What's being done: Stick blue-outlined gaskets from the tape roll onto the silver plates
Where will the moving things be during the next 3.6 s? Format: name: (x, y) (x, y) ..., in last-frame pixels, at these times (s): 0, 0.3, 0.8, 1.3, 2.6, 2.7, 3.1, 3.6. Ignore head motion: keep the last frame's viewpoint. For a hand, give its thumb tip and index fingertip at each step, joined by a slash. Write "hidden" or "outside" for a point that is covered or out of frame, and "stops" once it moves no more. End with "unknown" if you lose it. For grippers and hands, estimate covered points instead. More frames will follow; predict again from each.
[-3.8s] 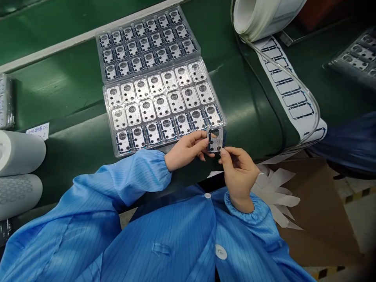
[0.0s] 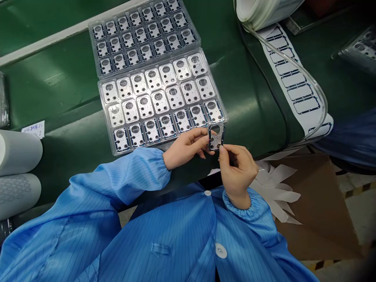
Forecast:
silver plate with blue-outlined gasket: (216, 137) (215, 137) (216, 138) (215, 138) (218, 143) stops
left hand: (217, 138)/(217, 139) (217, 137)/(218, 139) (217, 137)/(217, 139) (217, 137)/(218, 139) (219, 141)/(222, 142) stops
right hand: (222, 149)/(220, 148) (224, 149)/(221, 148) (227, 155)/(222, 147) (228, 155)/(224, 145) (224, 144)/(221, 147) (225, 144)/(222, 147) (228, 140)/(223, 146) (226, 139)/(223, 147)

